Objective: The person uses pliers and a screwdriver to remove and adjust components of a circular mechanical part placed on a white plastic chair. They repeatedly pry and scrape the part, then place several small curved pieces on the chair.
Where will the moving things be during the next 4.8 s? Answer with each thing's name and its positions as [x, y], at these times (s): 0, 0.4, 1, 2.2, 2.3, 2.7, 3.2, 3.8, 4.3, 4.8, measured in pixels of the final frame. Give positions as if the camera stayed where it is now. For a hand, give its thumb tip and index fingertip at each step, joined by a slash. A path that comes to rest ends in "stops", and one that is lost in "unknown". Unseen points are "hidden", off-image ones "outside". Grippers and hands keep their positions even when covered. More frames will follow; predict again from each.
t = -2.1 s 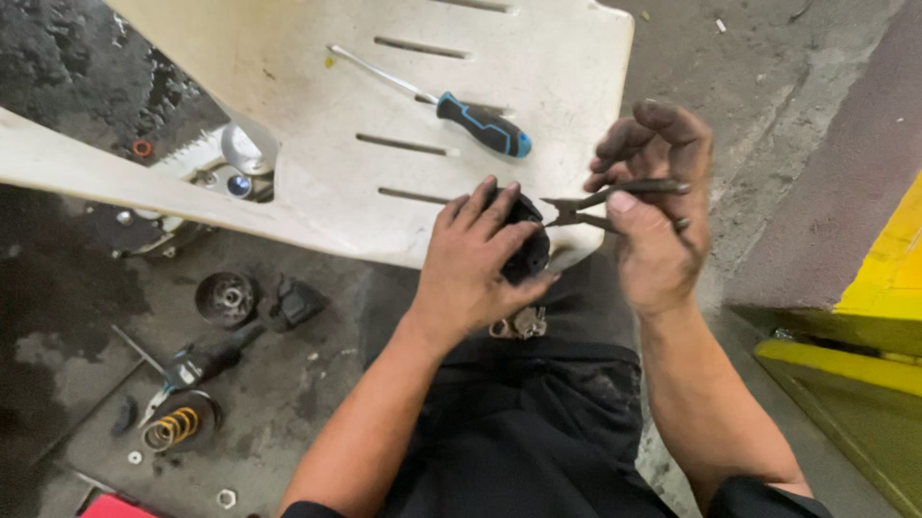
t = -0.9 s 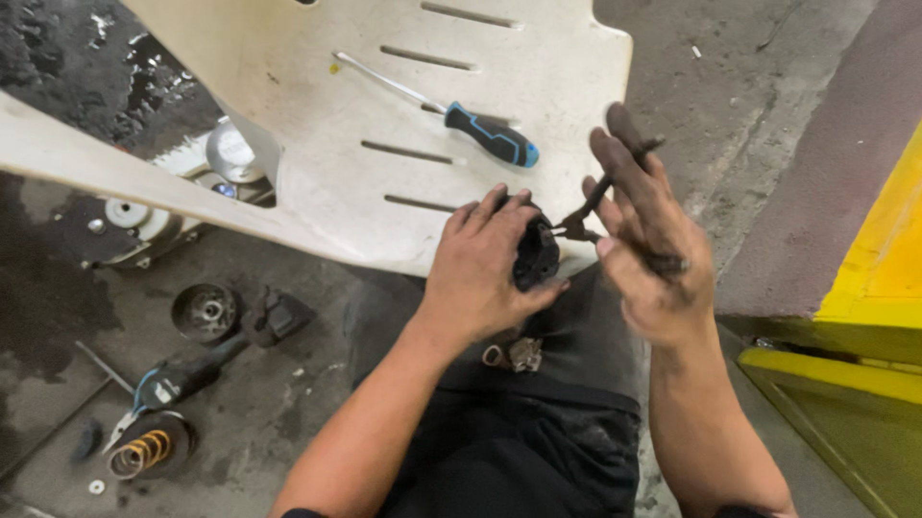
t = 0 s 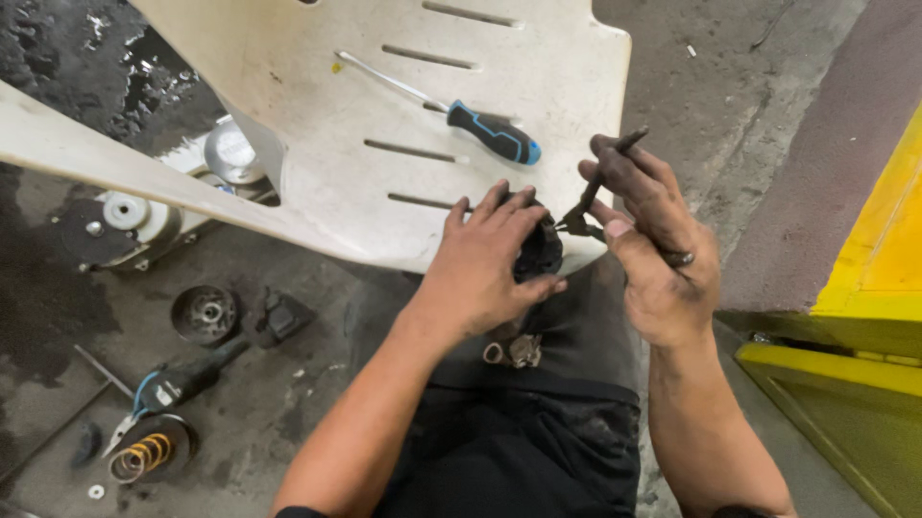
black circlip pliers: [601, 213] [601, 207] [600, 189] [585, 181] [584, 180] [581, 182] [582, 186] [568, 172] stops
round black clutch assembly: [530, 245] [529, 244] [527, 255] [527, 255] [527, 255] [530, 238] [527, 235] [516, 232] stops
left hand: [558, 290]/[539, 210] [555, 289]/[540, 214] [578, 210]/[576, 186] [579, 202]/[583, 197] [580, 198]/[583, 194] [561, 288]/[537, 204] [556, 276]/[539, 212] [555, 281]/[547, 232] stops
right hand: [615, 229]/[611, 160] [618, 224]/[610, 140] [614, 204]/[604, 114] [622, 163]/[613, 85] [624, 164]/[613, 83] [621, 166]/[604, 85] [606, 163]/[594, 105] [597, 135]/[560, 40] [623, 140]/[580, 46] [604, 130]/[551, 56]

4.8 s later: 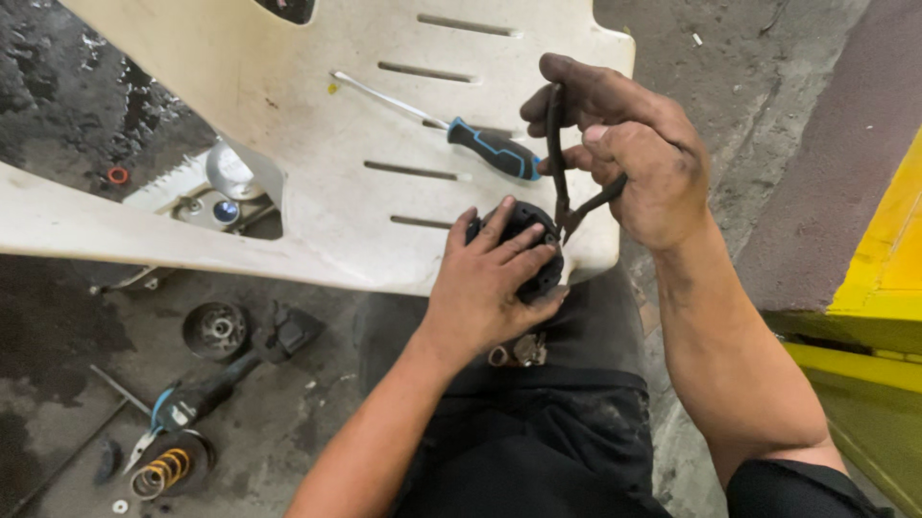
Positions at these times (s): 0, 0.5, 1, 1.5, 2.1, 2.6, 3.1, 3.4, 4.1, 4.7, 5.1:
black circlip pliers: [572, 187] [574, 193] [571, 199] [575, 203] [565, 211] [595, 215] [567, 194] [569, 205] stops
right hand: [610, 145]/[553, 68] [615, 163]/[565, 70] [609, 183]/[565, 105] [604, 191]/[570, 112] [604, 198]/[553, 123] [639, 194]/[605, 145] [594, 160]/[531, 75] [603, 195]/[547, 114] [598, 188]/[545, 117] [597, 186]/[550, 116] [585, 186]/[548, 124]

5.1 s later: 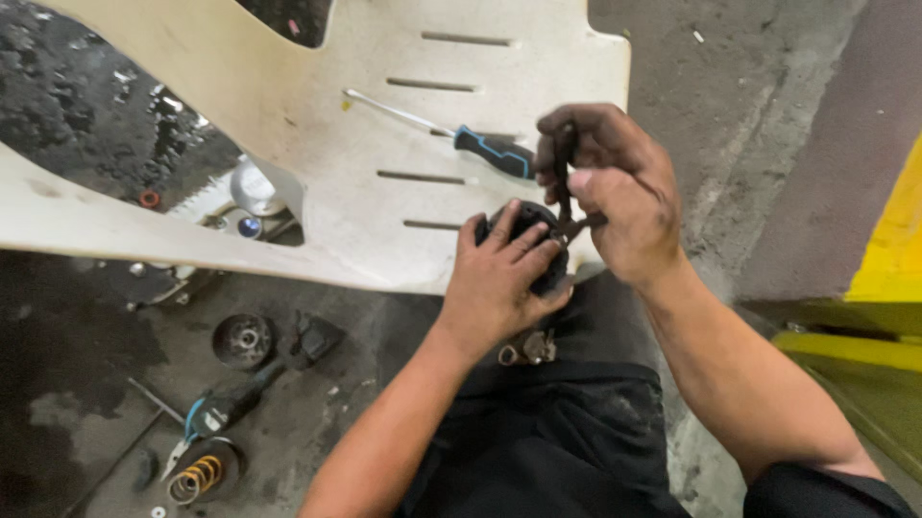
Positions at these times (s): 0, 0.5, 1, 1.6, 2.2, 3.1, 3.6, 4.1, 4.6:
black circlip pliers: [571, 201] [653, 61] [560, 126] stops
blue and black screwdriver: [454, 135] [454, 135] [457, 136] [713, 279] [742, 310] [727, 312] [719, 269] [709, 274] [694, 289]
left hand: [569, 287]/[557, 243] [564, 283]/[554, 241] [563, 280]/[552, 241] [545, 310]/[545, 270] [567, 303]/[561, 256] [574, 296]/[569, 251] [571, 279]/[560, 239] [570, 277]/[560, 236] [564, 291]/[551, 252]
right hand: [587, 182]/[548, 125] outside [497, 141]/[505, 107] [778, 334]/[735, 278] [844, 359]/[800, 333] [840, 383]/[771, 339] [802, 317]/[752, 269] [785, 316]/[748, 262] [784, 345]/[716, 302]

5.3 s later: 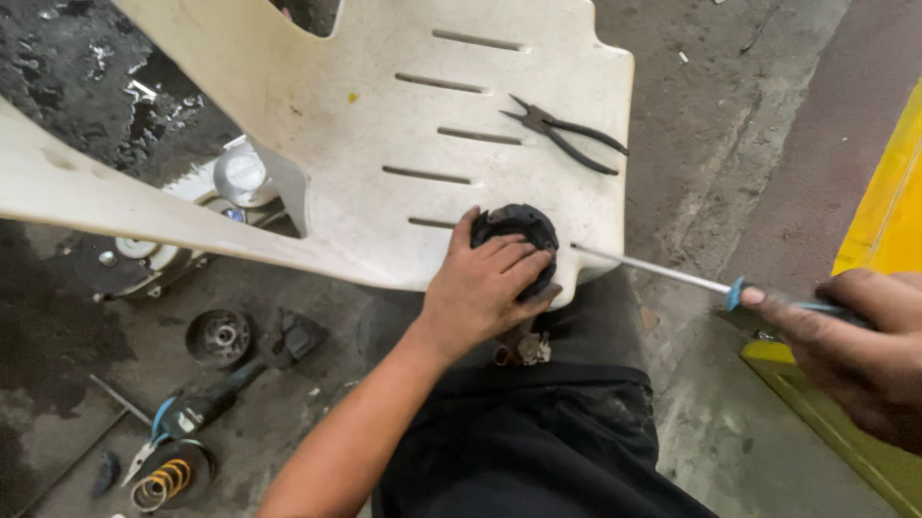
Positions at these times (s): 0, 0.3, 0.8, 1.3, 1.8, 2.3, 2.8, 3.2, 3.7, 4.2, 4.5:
blue and black screwdriver: [728, 291] [702, 300] [701, 299] [690, 299] [687, 296] [676, 296] [675, 280] [677, 276] [768, 338] [721, 304] [677, 282]
round black clutch assembly: [516, 248] [514, 248] [513, 249] [512, 250] [515, 246] [511, 244] [512, 243] [511, 243] [515, 232] [510, 200] [511, 200]
left hand: [555, 292]/[548, 252] [552, 290]/[544, 257] [552, 290]/[541, 258] [551, 292]/[538, 259] [570, 284]/[558, 240] [569, 274]/[553, 264] [572, 266]/[554, 260] [571, 267]/[555, 258] [524, 296]/[527, 273] [509, 264]/[505, 208] [510, 260]/[500, 217]
right hand: [781, 332]/[752, 292] [751, 355]/[709, 314] [747, 349]/[719, 302] [750, 357]/[695, 311] [760, 360]/[697, 312] [731, 359]/[701, 329] [730, 334]/[689, 301] [746, 314]/[691, 279] [820, 370]/[823, 318] [755, 342]/[758, 300] [718, 320]/[700, 269]

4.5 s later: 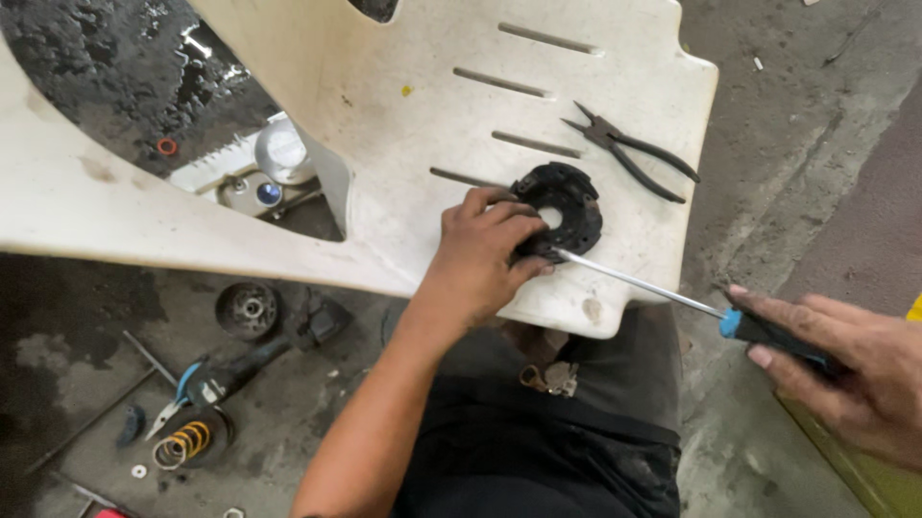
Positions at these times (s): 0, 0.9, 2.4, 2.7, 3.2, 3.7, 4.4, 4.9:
blue and black screwdriver: [723, 317] [696, 261] [687, 331] [700, 321] [704, 296] [672, 298] [627, 355] [683, 331]
left hand: [547, 274]/[542, 228] [547, 270]/[549, 243] [544, 259]/[544, 237] [544, 263]/[543, 237] [545, 265]/[544, 239] [542, 261]/[540, 242] [539, 253]/[540, 235] [542, 261]/[539, 230]
right hand: [764, 365]/[751, 306] [770, 311]/[718, 264] [730, 400]/[710, 332] [739, 372]/[716, 311] [743, 342]/[719, 291] [757, 352]/[686, 316] [647, 425]/[648, 356] [709, 385]/[696, 320]

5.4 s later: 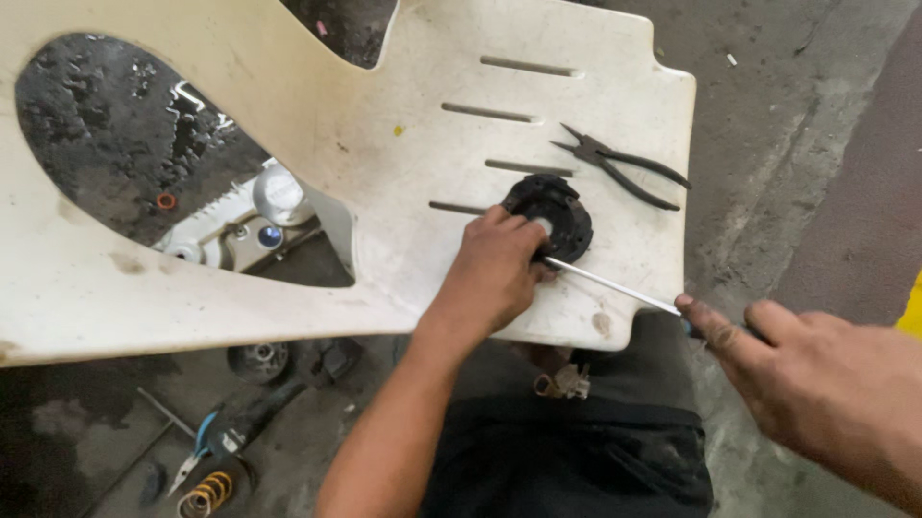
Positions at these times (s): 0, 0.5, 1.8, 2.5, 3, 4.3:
blue and black screwdriver: [678, 312] [657, 345] [628, 237] [640, 227] [640, 227] hidden
round black clutch assembly: [547, 222] [544, 223] [533, 249] [533, 248] [533, 248] [542, 257]
small dark curved clutch piece: hidden hidden hidden [511, 252] [499, 254] [337, 407]
left hand: [547, 276]/[540, 249] [543, 275]/[537, 245] [517, 262]/[510, 261] [517, 246]/[514, 235] [515, 248]/[514, 240] [340, 392]/[336, 389]
right hand: [728, 372]/[694, 312] [686, 411]/[669, 338] [632, 273]/[644, 229] [551, 298]/[545, 278] [541, 265]/[542, 249] [455, 377]/[443, 336]

